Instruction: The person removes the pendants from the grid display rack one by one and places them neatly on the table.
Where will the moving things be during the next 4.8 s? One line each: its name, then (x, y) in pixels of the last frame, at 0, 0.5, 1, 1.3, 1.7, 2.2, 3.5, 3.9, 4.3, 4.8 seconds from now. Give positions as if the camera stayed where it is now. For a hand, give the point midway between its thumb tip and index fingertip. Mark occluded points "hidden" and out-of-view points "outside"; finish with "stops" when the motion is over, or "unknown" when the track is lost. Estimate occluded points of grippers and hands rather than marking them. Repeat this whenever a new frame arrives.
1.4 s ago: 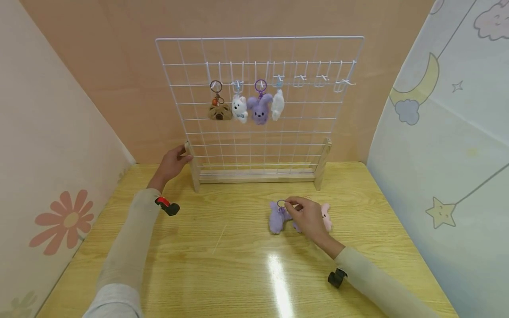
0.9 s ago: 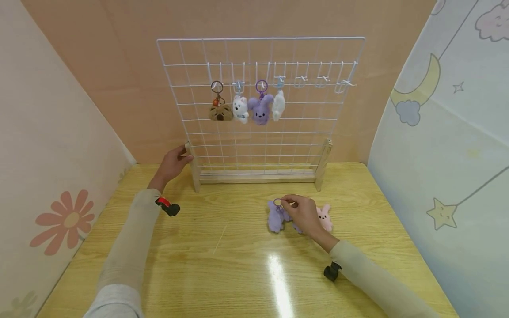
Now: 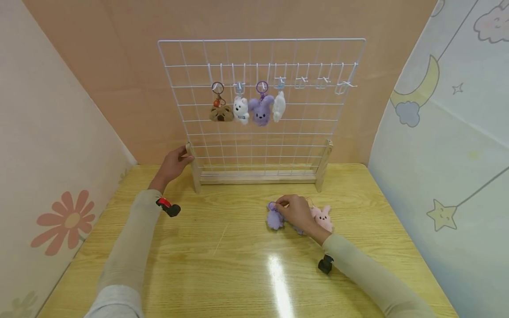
white plush bear keychain: (279, 107) (279, 107) (279, 107) (279, 107) (279, 107) (279, 107) (279, 107) (280, 108) (280, 116) (277, 138)
right hand: (279, 207) (284, 189) (292, 153) (293, 130) (291, 104) (285, 88) (286, 82) (287, 84) (288, 93) (282, 118)

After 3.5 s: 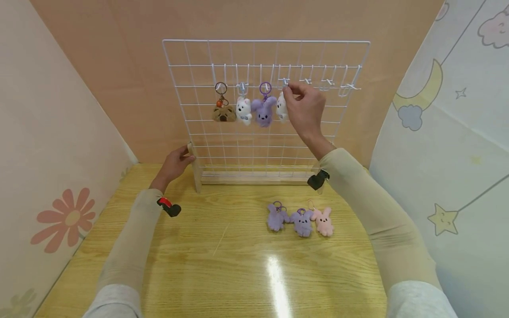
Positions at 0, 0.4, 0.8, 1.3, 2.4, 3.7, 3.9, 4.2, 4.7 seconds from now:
white plush bear keychain: (282, 108) (283, 110) (283, 118) (279, 139) (260, 188) (257, 224) (257, 222) stops
right hand: (290, 84) (291, 86) (292, 95) (285, 119) (265, 176) (259, 213) (259, 212) (259, 209) (258, 208)

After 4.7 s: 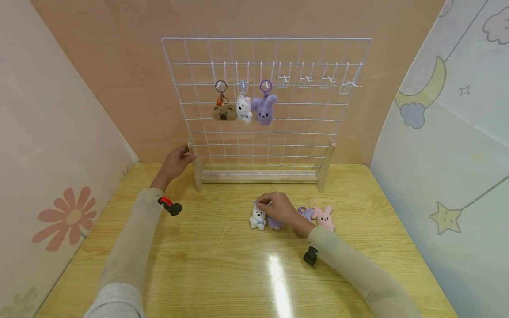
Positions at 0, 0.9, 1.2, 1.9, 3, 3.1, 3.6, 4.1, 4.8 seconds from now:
right hand: (259, 207) (264, 195) (268, 178) (279, 121) (276, 87) (276, 86) stops

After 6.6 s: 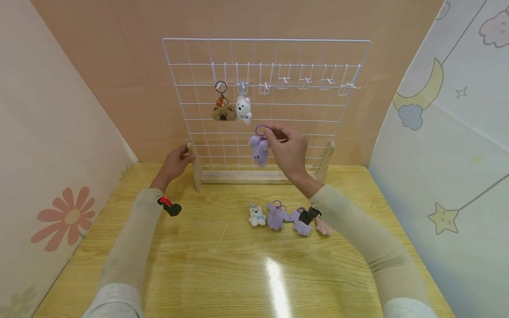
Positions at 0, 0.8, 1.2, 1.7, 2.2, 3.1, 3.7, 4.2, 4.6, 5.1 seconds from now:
purple plush bunny keychain: (260, 151) (251, 171) (245, 186) (242, 202) (240, 212) (235, 223) (236, 214) stops
right hand: (270, 128) (256, 151) (249, 166) (246, 184) (244, 197) (238, 208) (241, 200) (243, 200) (243, 198) (244, 196)

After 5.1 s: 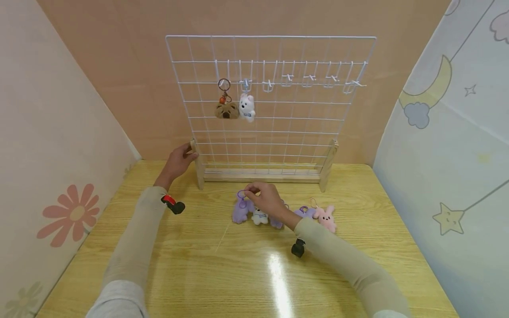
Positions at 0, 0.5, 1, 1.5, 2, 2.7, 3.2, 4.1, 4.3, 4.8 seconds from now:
right hand: (247, 194) (245, 194) (244, 198) (246, 195) (249, 164) (255, 113) (253, 92) (248, 89) stops

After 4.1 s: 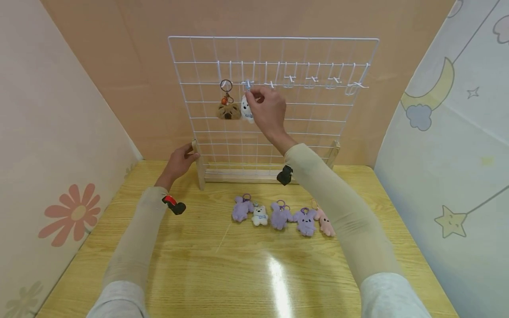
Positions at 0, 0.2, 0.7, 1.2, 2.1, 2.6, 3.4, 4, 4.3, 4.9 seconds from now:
white plush bear keychain: (247, 110) (247, 110) (246, 112) (243, 122) (234, 170) (228, 193) (223, 215) stops
right hand: (250, 90) (251, 90) (251, 92) (249, 105) (236, 161) (229, 187) (222, 209) (222, 208) (224, 204) (226, 203)

